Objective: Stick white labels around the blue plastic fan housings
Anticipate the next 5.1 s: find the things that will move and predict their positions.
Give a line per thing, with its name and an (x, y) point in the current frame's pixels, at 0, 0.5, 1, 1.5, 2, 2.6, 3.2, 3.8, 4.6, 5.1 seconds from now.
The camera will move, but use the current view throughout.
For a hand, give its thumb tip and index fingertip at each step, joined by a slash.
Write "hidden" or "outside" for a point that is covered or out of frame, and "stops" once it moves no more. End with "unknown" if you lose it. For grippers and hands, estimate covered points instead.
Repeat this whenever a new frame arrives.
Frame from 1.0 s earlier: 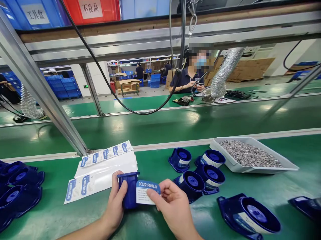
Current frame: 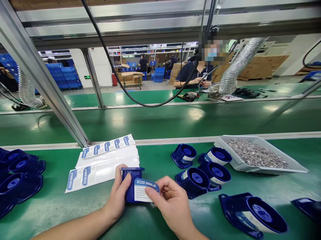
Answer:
blue plastic fan housing: (132, 185) (133, 185) (132, 185) (132, 185) (132, 185) (133, 186) (133, 186) (132, 185) (136, 191) (136, 191)
white and blue label: (146, 190) (146, 190) (145, 190) (145, 189) (146, 190) (145, 190) (145, 190) (145, 189) (148, 197) (147, 196)
left hand: (129, 172)/(128, 171) (128, 172)/(128, 171) (128, 172)/(128, 171) (128, 172)/(127, 172) (128, 172)/(127, 172) (128, 172)/(127, 172) (128, 172)/(128, 172) (128, 172)/(127, 172) (131, 180)/(130, 173) (133, 181)/(130, 174)
right hand: (146, 188)/(154, 194) (146, 187)/(154, 193) (146, 186)/(154, 193) (146, 186)/(155, 193) (146, 187)/(155, 194) (145, 186)/(155, 195) (145, 187)/(154, 193) (145, 185)/(154, 193) (144, 186)/(147, 168) (140, 199)/(141, 173)

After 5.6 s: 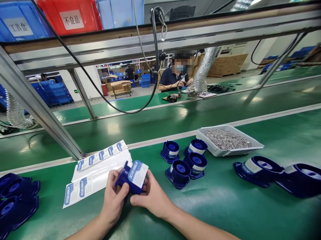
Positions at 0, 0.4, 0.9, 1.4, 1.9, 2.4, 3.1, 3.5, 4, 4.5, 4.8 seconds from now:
blue plastic fan housing: (131, 179) (133, 179) (134, 186) (132, 186) (133, 186) (134, 188) (133, 189) (133, 188) (134, 191) (134, 193) (134, 196)
white and blue label: (138, 173) (135, 176) (137, 186) (136, 186) (136, 186) (138, 188) (137, 190) (137, 189) (138, 193) (138, 194) (138, 200)
left hand: (127, 180)/(120, 176) (136, 188)/(128, 166) (135, 195)/(131, 177) (136, 192)/(130, 181) (136, 191)/(132, 180) (138, 193)/(136, 179) (137, 191)/(136, 182) (136, 188)/(135, 181) (132, 183)/(134, 181) (130, 183)/(132, 182) (130, 186)/(132, 182)
right hand: (130, 201)/(136, 171) (138, 192)/(138, 169) (138, 199)/(136, 175) (136, 198)/(134, 176) (137, 197)/(135, 178) (137, 190)/(136, 179) (136, 189)/(135, 179) (142, 195)/(133, 177) (134, 213)/(132, 177) (134, 206)/(133, 187) (134, 191)/(136, 192)

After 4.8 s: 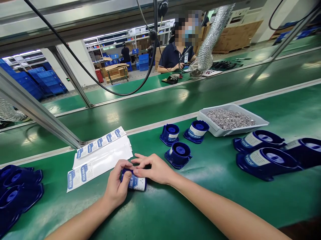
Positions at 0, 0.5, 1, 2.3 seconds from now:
blue plastic fan housing: (133, 179) (136, 179) (137, 181) (132, 170)
white and blue label: (137, 183) (139, 182) (141, 188) (133, 180)
left hand: (128, 171)/(131, 167) (125, 172)/(128, 158) (128, 173)/(130, 161) (128, 169)/(129, 165)
right hand: (133, 175)/(135, 175) (130, 195)/(130, 175) (131, 183)/(130, 176) (136, 174)/(127, 163)

